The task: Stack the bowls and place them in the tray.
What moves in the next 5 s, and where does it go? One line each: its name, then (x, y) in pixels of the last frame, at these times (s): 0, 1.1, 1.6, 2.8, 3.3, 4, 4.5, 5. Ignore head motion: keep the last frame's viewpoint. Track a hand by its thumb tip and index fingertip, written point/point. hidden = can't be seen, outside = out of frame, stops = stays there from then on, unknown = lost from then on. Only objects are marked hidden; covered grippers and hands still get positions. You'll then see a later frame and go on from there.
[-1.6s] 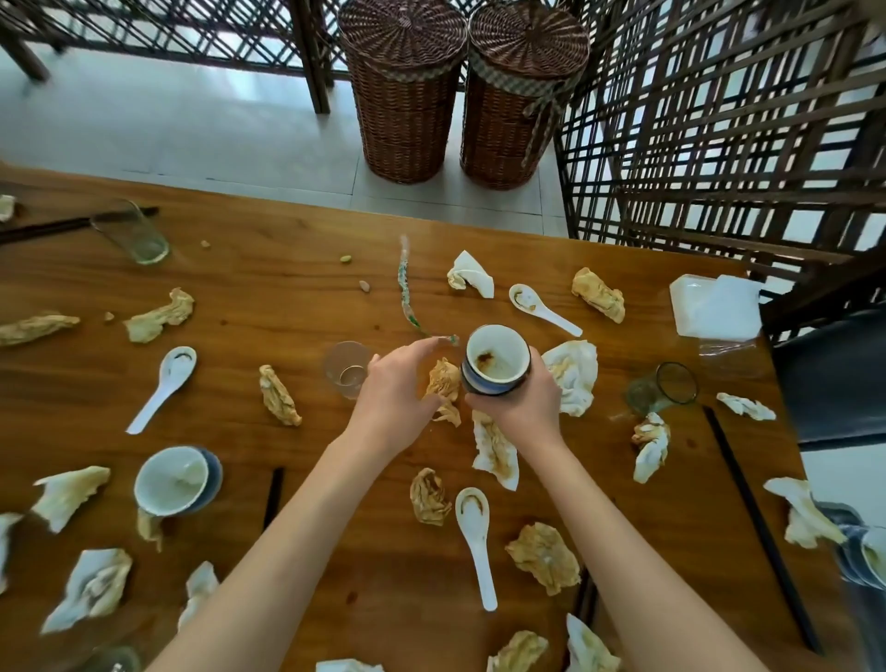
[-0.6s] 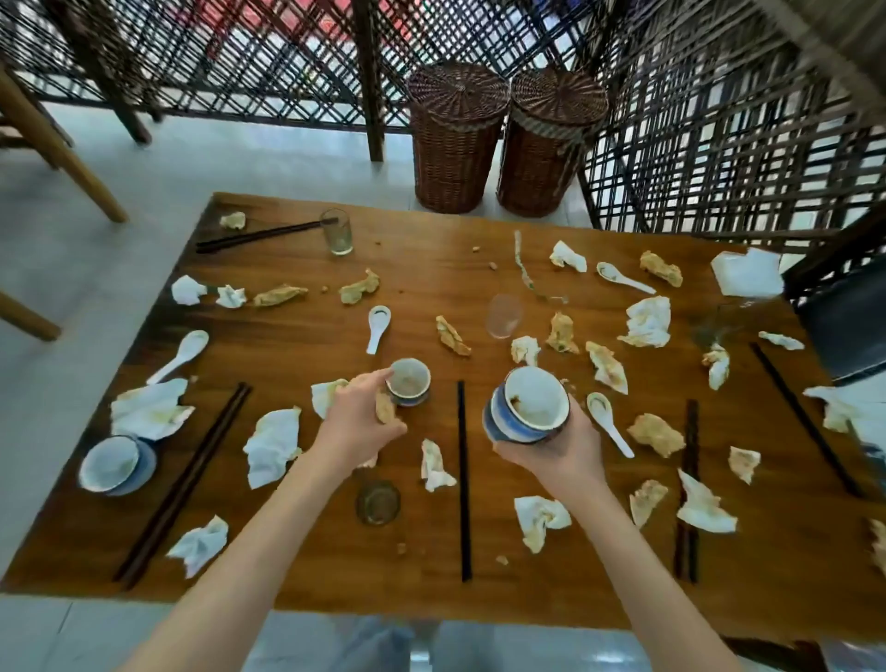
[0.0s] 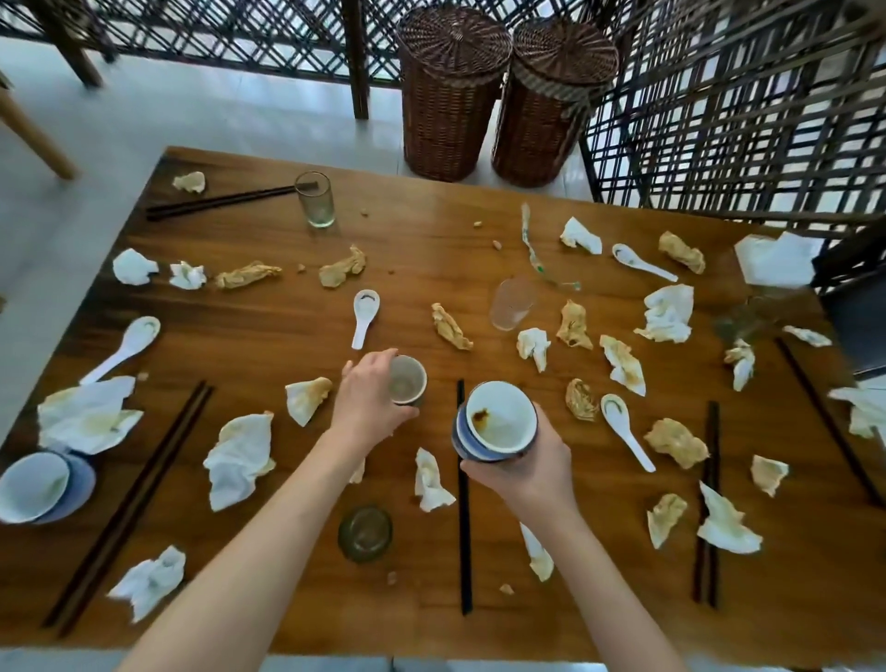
stack of blue and white cups: (496, 423) (110, 464) (47, 506) (85, 521) (82, 554) outside outside outside
blue and white cup: (404, 380) (25, 454) (16, 478) (26, 475) (40, 453) (680, 666) outside outside
blue and white cup: (44, 488) hidden hidden (48, 503) (63, 482) outside outside outside
left hand: (418, 404)/(394, 344) (49, 497)/(39, 401) (37, 512)/(28, 428) (67, 513)/(25, 432) (71, 507)/(51, 409) outside/(693, 618) outside outside
right hand: (456, 464)/(491, 404) (58, 521)/(121, 440) outside/(64, 476) (40, 573)/(98, 500) (35, 585)/(100, 510) outside outside outside

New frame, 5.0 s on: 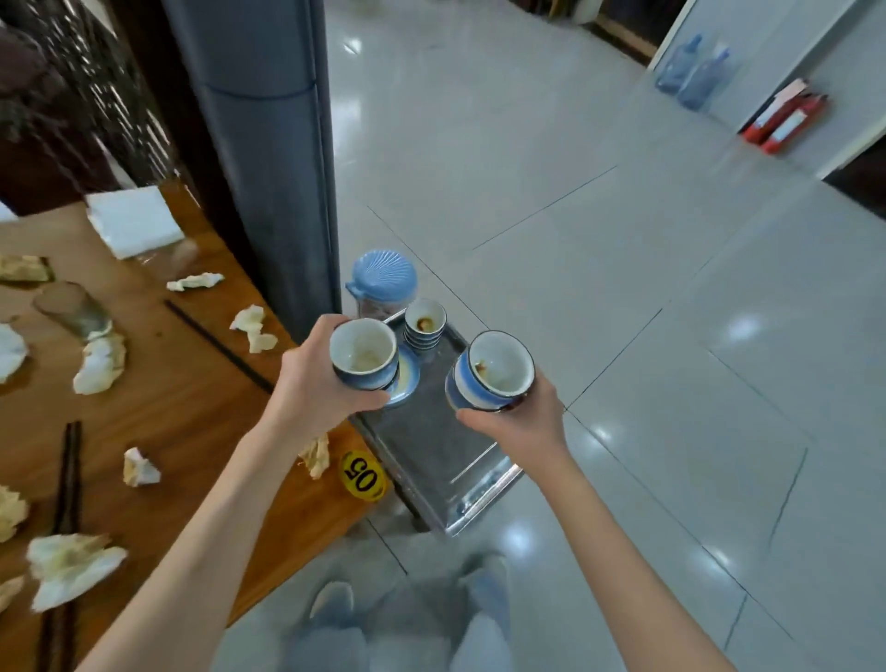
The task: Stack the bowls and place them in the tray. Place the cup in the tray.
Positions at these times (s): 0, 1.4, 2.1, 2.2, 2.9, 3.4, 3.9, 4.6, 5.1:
stack of blue and white cups: (491, 371) (430, 392) stops
blue and white cup: (364, 352) (397, 416) (402, 419) stops
blue and white cup: (368, 384) (405, 428) hidden hidden hidden hidden (407, 434) (407, 434) hidden
left hand: (394, 397)/(359, 324) (419, 425)/(384, 410) (421, 427)/(386, 411) (420, 426)/(386, 411) (419, 427)/(380, 409) (434, 416)/(385, 391) (483, 431)/(427, 384) outside unknown
right hand: (456, 414)/(487, 368) (428, 417)/(429, 388) (432, 421)/(425, 388) (432, 419)/(423, 388) (434, 420)/(421, 382) (460, 399)/(452, 342) (510, 420)/(488, 339) (524, 634)/(455, 520) outside

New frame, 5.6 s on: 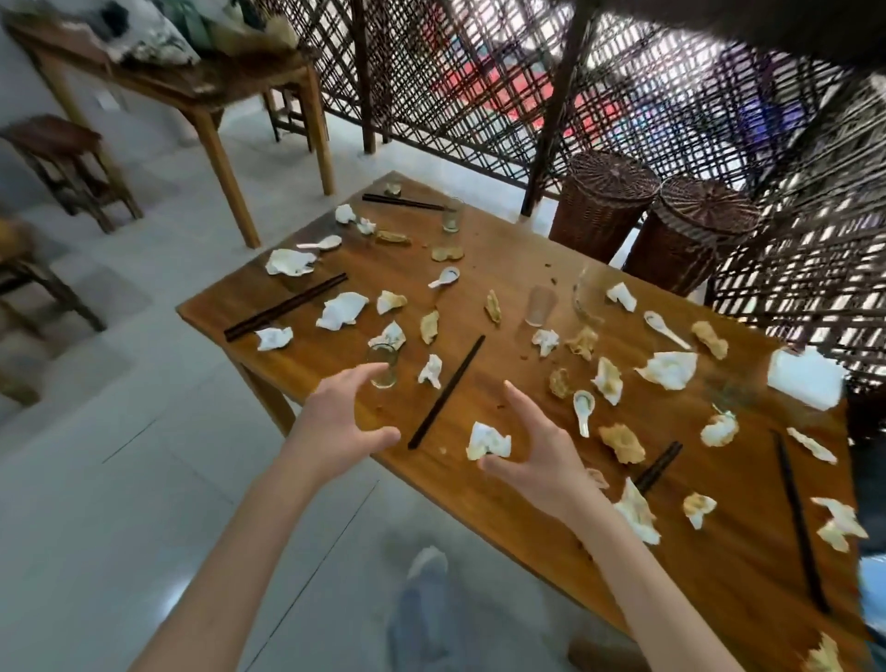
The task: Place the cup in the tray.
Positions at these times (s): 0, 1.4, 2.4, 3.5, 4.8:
green-tinted glass: (383, 366) (410, 339) (489, 273) (665, 391) outside
clear plastic cup: (540, 306) (540, 306) (540, 302) (736, 480) outside
left hand: (405, 426)/(388, 358) (411, 353)/(423, 321) (495, 288)/(497, 262) (660, 417)/(684, 381) outside
right hand: (473, 457)/(504, 375) (476, 323)/(519, 292) (527, 306)/(550, 288) (705, 467)/(761, 458) outside

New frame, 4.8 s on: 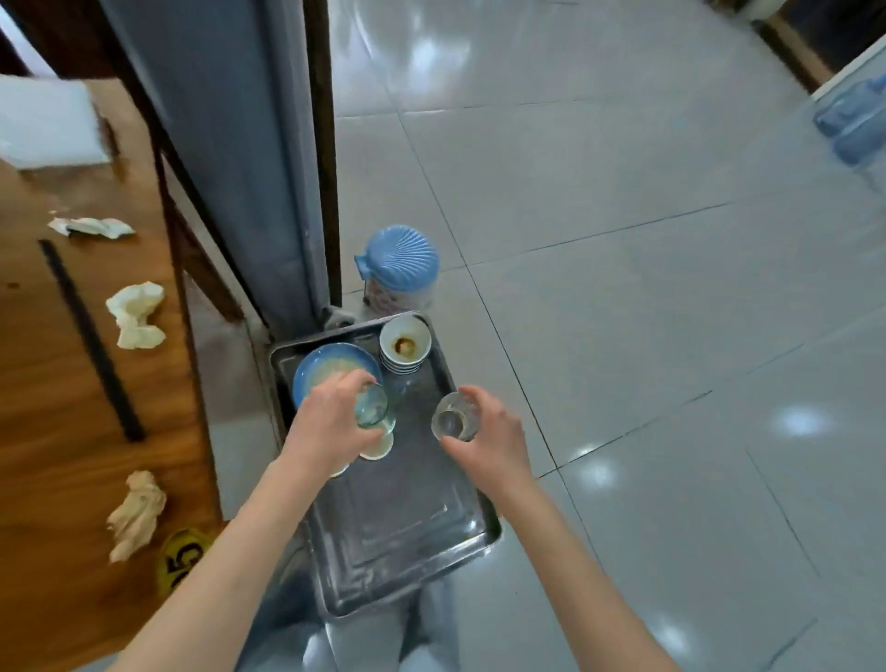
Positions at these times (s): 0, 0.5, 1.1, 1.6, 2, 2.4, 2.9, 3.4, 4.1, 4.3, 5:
green-tinted glass: (371, 405) (400, 387) (401, 389) (402, 387) (402, 387) (399, 390) (399, 390) (399, 390) hidden hidden hidden
clear plastic cup: (455, 418) (449, 386) (430, 383) (429, 381) (429, 382) (431, 381) hidden hidden hidden hidden hidden
left hand: (385, 430)/(374, 385) (405, 402)/(394, 369) (406, 401)/(389, 378) (408, 400)/(388, 380) (409, 401)/(388, 378) (404, 399)/(373, 357) (382, 423)/(332, 360) outside outside outside outside
right hand: (442, 436)/(453, 391) (444, 399)/(445, 369) (427, 395)/(425, 369) (427, 397)/(423, 370) (427, 402)/(425, 365) (432, 398)/(436, 350) (416, 411)/(405, 328) (124, 590)/(29, 427) outside outside outside

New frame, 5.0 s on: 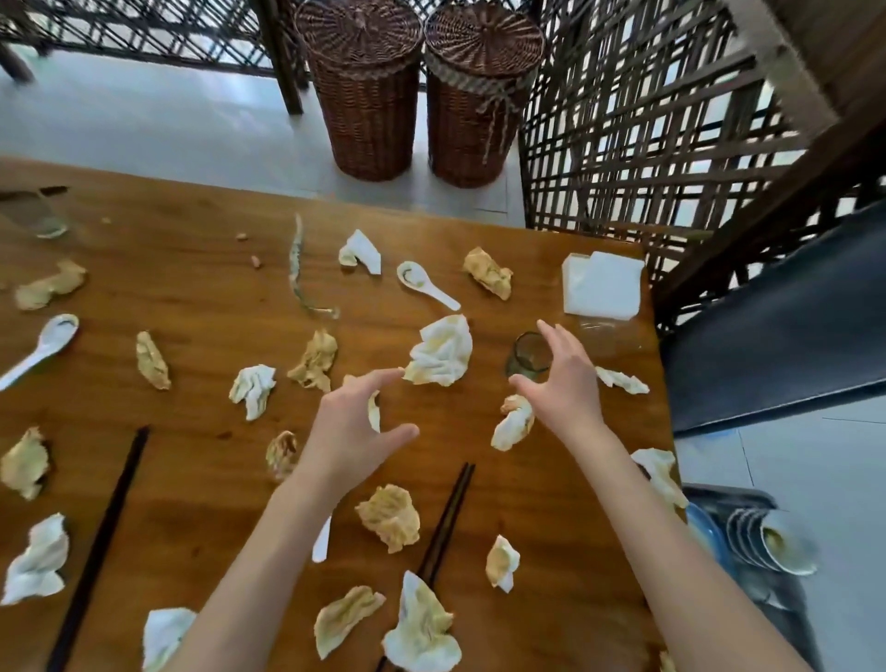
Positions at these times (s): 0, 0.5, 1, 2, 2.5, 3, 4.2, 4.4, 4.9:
green-tinted glass: (529, 358) (522, 354) (257, 367) (33, 236) (68, 234) (63, 287) outside outside outside
green-tinted glass: (35, 213) (35, 213) (35, 213) (35, 213) (37, 203) outside outside outside outside
left hand: (418, 425)/(404, 366) (373, 430)/(359, 371) (36, 440)/(14, 357) (2, 227)/outside (46, 214)/(32, 167) outside outside outside outside
right hand: (510, 374)/(539, 318) (501, 365)/(535, 313) (220, 381)/(269, 326) (3, 243)/(45, 198) (41, 238)/(83, 200) (25, 289)/(86, 249) outside outside outside

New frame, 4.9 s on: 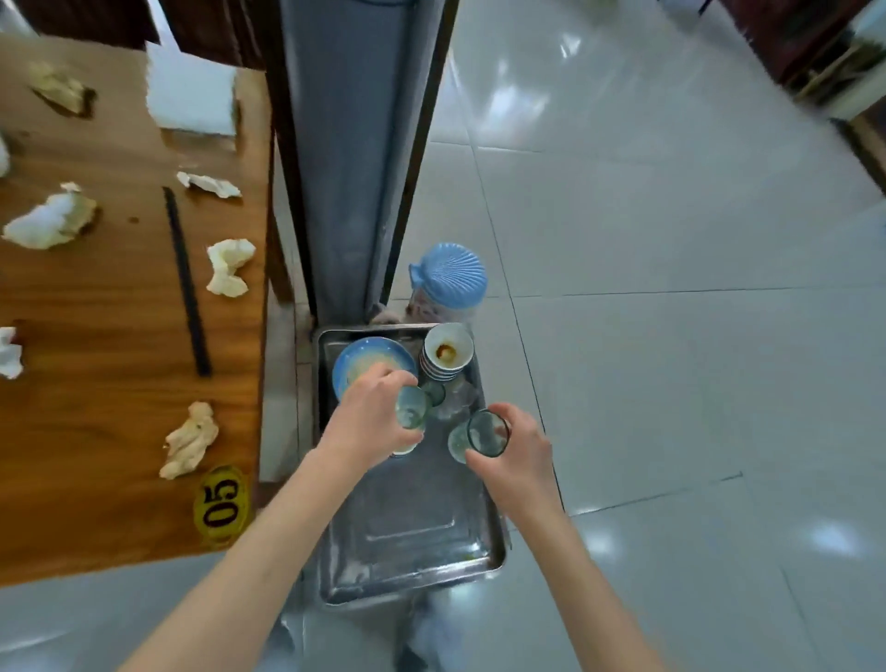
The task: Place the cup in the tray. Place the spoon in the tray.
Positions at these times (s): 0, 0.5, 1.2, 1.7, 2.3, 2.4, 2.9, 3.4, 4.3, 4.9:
green-tinted glass: (480, 435) (482, 429) (468, 422) (469, 424) (469, 423) (469, 423) (469, 423) hidden hidden hidden
green-tinted glass: (411, 407) (444, 424) (438, 424) (440, 424) (437, 427) (437, 427) (437, 427) hidden hidden hidden
left hand: (421, 432)/(417, 381) (456, 439)/(442, 400) (444, 440)/(433, 407) (444, 443)/(433, 404) (448, 449)/(421, 390) (443, 465)/(403, 389) (211, 602)/(18, 468) unknown
right hand: (463, 446)/(481, 410) (473, 442)/(479, 414) (465, 434)/(467, 410) (464, 442)/(476, 401) (476, 442)/(487, 373) (479, 454)/(485, 370) (357, 510)/(331, 357) outside outside outside

